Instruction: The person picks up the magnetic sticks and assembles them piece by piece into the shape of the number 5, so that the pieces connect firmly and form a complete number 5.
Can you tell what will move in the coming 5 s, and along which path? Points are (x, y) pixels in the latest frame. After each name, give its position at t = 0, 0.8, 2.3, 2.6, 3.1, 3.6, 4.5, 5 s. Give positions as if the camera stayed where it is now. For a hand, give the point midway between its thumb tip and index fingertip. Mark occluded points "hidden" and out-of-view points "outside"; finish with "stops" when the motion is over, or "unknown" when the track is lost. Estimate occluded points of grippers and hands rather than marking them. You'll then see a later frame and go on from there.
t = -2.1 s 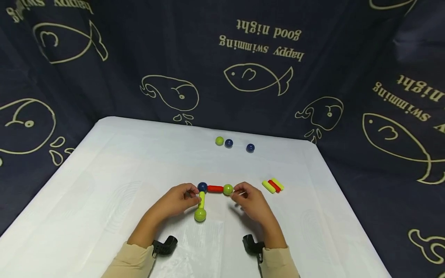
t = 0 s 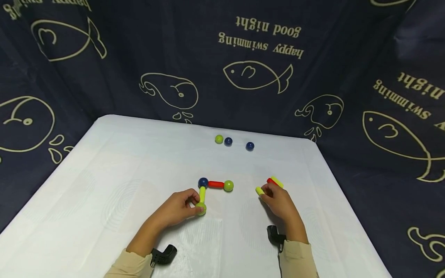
yellow-green magnetic stick: (262, 193) (253, 193) (216, 211) stops
right hand: (262, 195) (254, 195) (215, 214) stops

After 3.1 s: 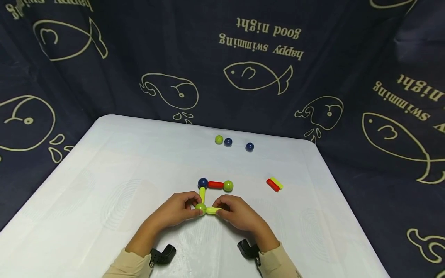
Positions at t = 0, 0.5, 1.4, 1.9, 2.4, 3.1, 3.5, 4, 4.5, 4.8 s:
right hand: (215, 212) (215, 212) (216, 212) (216, 211) (216, 212) (216, 210) (220, 205) (228, 174) (225, 151) (222, 142)

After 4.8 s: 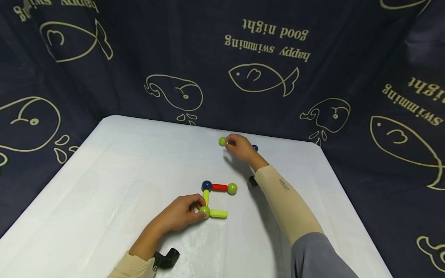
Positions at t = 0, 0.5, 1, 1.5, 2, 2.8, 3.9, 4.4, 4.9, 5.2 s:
green magnetic ball: (222, 141) (222, 141) (222, 142) (224, 141) (228, 145) (234, 170) (237, 214) (234, 215) stops
right hand: (226, 144) (223, 140) (222, 142) (224, 140) (228, 144) (235, 170) (239, 214) (236, 216) stops

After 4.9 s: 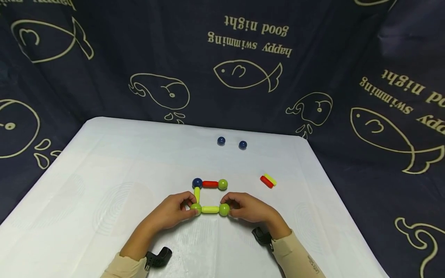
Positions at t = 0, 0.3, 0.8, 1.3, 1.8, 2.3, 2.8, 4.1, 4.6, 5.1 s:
red magnetic stick: (267, 181) (267, 181) (267, 181) (267, 181) (267, 181) (266, 181) (266, 181) (261, 190) (259, 193) (259, 193)
right hand: (226, 210) (226, 210) (225, 211) (225, 210) (228, 206) (265, 181) (264, 184) (261, 190) (259, 195) (259, 195)

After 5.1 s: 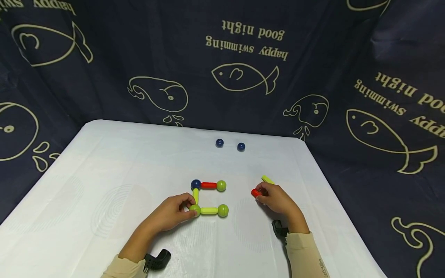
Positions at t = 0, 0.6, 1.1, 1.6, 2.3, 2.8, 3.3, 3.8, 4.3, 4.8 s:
magnetic stick and ball assembly: (196, 195) (196, 196) (196, 195) (196, 194) (199, 183) (200, 176) (201, 172) stops
yellow-green magnetic stick: (209, 211) (209, 211) (209, 211) (209, 210) (210, 197) (212, 188) (212, 185) stops
green magnetic ball: (222, 210) (222, 210) (222, 210) (223, 209) (223, 198) (224, 189) (224, 185) stops
red magnetic stick: (257, 195) (251, 195) (244, 201) (244, 201) (244, 201) (244, 200) (242, 198) (233, 190) (228, 197) (226, 198)
left hand: (196, 212) (196, 212) (196, 212) (196, 210) (197, 197) (199, 187) (200, 184) stops
right hand: (258, 196) (251, 197) (244, 201) (244, 201) (245, 201) (245, 201) (241, 198) (233, 189) (229, 195) (227, 195)

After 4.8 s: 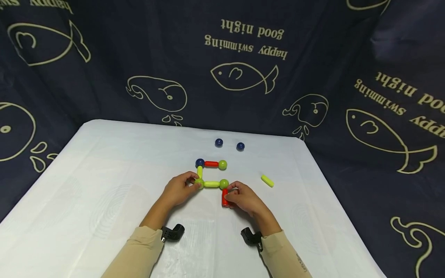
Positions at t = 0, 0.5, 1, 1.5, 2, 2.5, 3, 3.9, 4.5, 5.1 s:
right hand: (226, 195) (226, 195) (226, 195) (227, 194) (227, 195) (226, 196) (226, 196) (225, 196) (225, 196) (235, 189)

